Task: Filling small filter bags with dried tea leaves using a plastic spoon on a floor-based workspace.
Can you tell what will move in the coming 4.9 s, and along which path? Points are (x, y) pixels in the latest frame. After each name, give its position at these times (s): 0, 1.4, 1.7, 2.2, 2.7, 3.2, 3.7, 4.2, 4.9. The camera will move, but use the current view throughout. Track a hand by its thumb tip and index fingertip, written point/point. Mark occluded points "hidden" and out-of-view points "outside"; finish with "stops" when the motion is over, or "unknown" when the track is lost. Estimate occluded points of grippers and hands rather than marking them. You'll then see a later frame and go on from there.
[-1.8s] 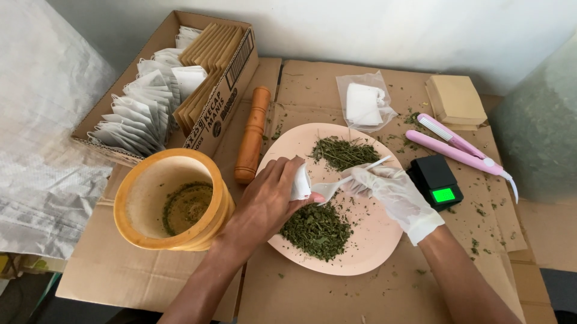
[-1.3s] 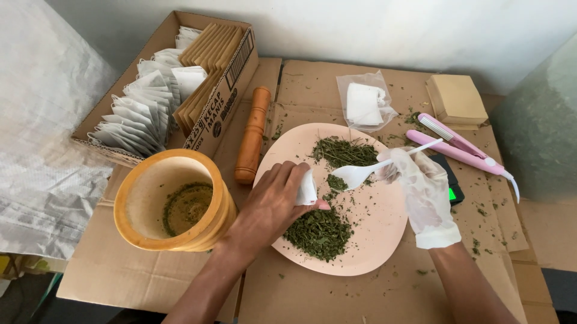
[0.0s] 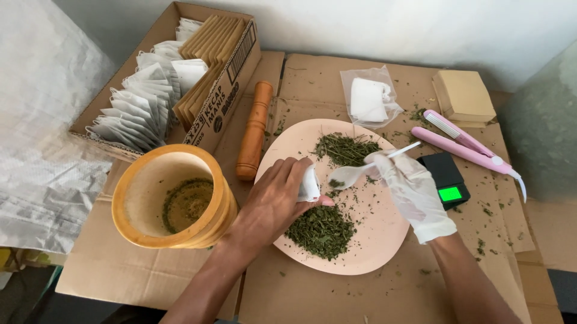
white plastic spoon: (368, 167) (343, 182) (354, 176) (334, 160) (348, 172) (368, 163) (340, 194) (365, 162) (349, 177)
small white filter bag with string: (309, 184) (309, 187) (303, 184) (298, 179) (298, 179) (306, 185) (305, 185) (298, 183) (298, 180)
left hand: (325, 201)/(314, 163) (324, 202)/(307, 164) (314, 198)/(303, 159) (310, 190)/(299, 163) (313, 189)/(299, 162) (313, 196)/(306, 165) (298, 200)/(303, 160) (315, 191)/(299, 163) (312, 190)/(302, 161)
right hand: (376, 155)/(373, 155) (344, 187)/(342, 176) (361, 175)/(355, 166) (345, 159)/(334, 155) (359, 158)/(353, 161) (392, 149)/(374, 154) (344, 193)/(343, 185) (370, 153)/(362, 156) (362, 159)/(352, 165)

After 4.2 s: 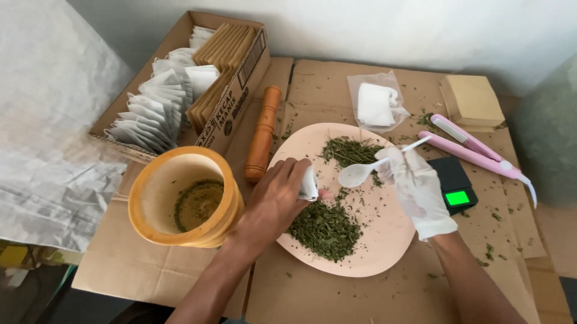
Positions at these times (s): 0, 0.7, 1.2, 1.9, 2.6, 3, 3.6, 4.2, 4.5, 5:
white plastic spoon: (375, 165) (359, 180) (372, 170) (380, 172) (373, 181) (377, 170) (358, 188) (353, 187) (362, 185) (381, 168)
left hand: (325, 192)/(310, 165) (322, 191)/(312, 163) (317, 200)/(317, 170) (311, 199)/(313, 164) (304, 200)/(316, 168) (310, 202)/(320, 171) (305, 203)/(312, 164) stops
right hand: (381, 155)/(372, 158) (372, 162)/(362, 168) (393, 158)/(375, 160) (397, 155)/(384, 173) (391, 158)/(379, 176) (399, 155)/(380, 170) (366, 193)/(357, 180) (376, 161)/(372, 169) (379, 164)/(370, 172) (403, 154)/(387, 165)

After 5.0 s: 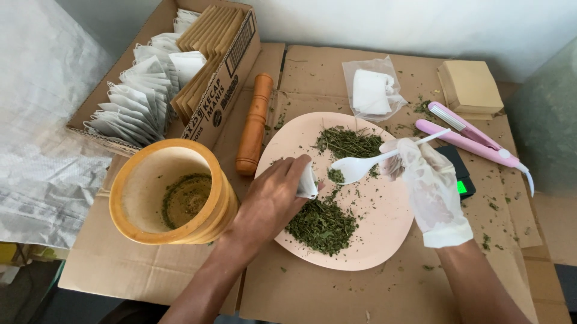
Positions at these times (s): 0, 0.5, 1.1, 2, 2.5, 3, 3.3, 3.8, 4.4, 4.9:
white plastic spoon: (379, 159) (350, 195) (373, 164) (377, 162) (350, 180) (384, 179) (357, 203) (359, 207) (361, 212) (361, 212)
small white filter bag with string: (307, 182) (313, 184) (309, 179) (309, 183) (312, 186) (308, 182) (307, 177) (317, 178) (334, 179) (334, 184)
left hand: (301, 193)/(309, 158) (303, 198)/(312, 159) (304, 193)/(310, 158) (304, 192)/(311, 159) (303, 197)/(311, 161) (304, 193)/(309, 159) (309, 189)/(307, 155) (316, 196)/(320, 148) (323, 179)/(329, 173) (332, 187)/(331, 165)
right hand: (402, 145)/(385, 156) (349, 197)/(342, 184) (385, 148)/(378, 151) (398, 143)/(384, 158) (361, 185)/(345, 176) (401, 176)/(390, 170) (397, 208)/(385, 196) (315, 189)/(323, 169) (348, 174)/(349, 158) (331, 201)/(335, 182)

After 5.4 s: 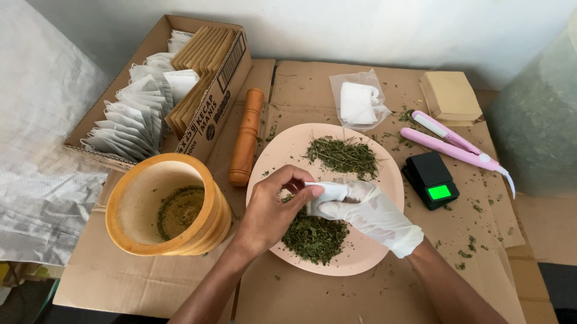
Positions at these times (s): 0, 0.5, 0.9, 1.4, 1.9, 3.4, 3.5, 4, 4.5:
white plastic spoon: (350, 219) (350, 219) (350, 219) (350, 219) (346, 217) (342, 197) (345, 197) (364, 194) (346, 198)
small white filter bag with string: (325, 196) (331, 194) (321, 188) (316, 194) (307, 188) (315, 202) stops
left hand: (319, 192)/(314, 188) (317, 186)/(313, 186) (327, 194)/(319, 165) (322, 188)/(314, 169) (323, 193)/(307, 169) (310, 215)/(321, 185) (309, 215)/(319, 184) (309, 210)/(312, 179) (308, 214)/(310, 181)
right hand: (324, 207)/(322, 196) (328, 215)/(320, 195) (326, 212)/(335, 208) (341, 192)/(337, 177) (348, 228)/(350, 210) (351, 207)/(343, 203) (354, 207)/(349, 205) (383, 208)/(365, 194) (359, 214)/(344, 197)

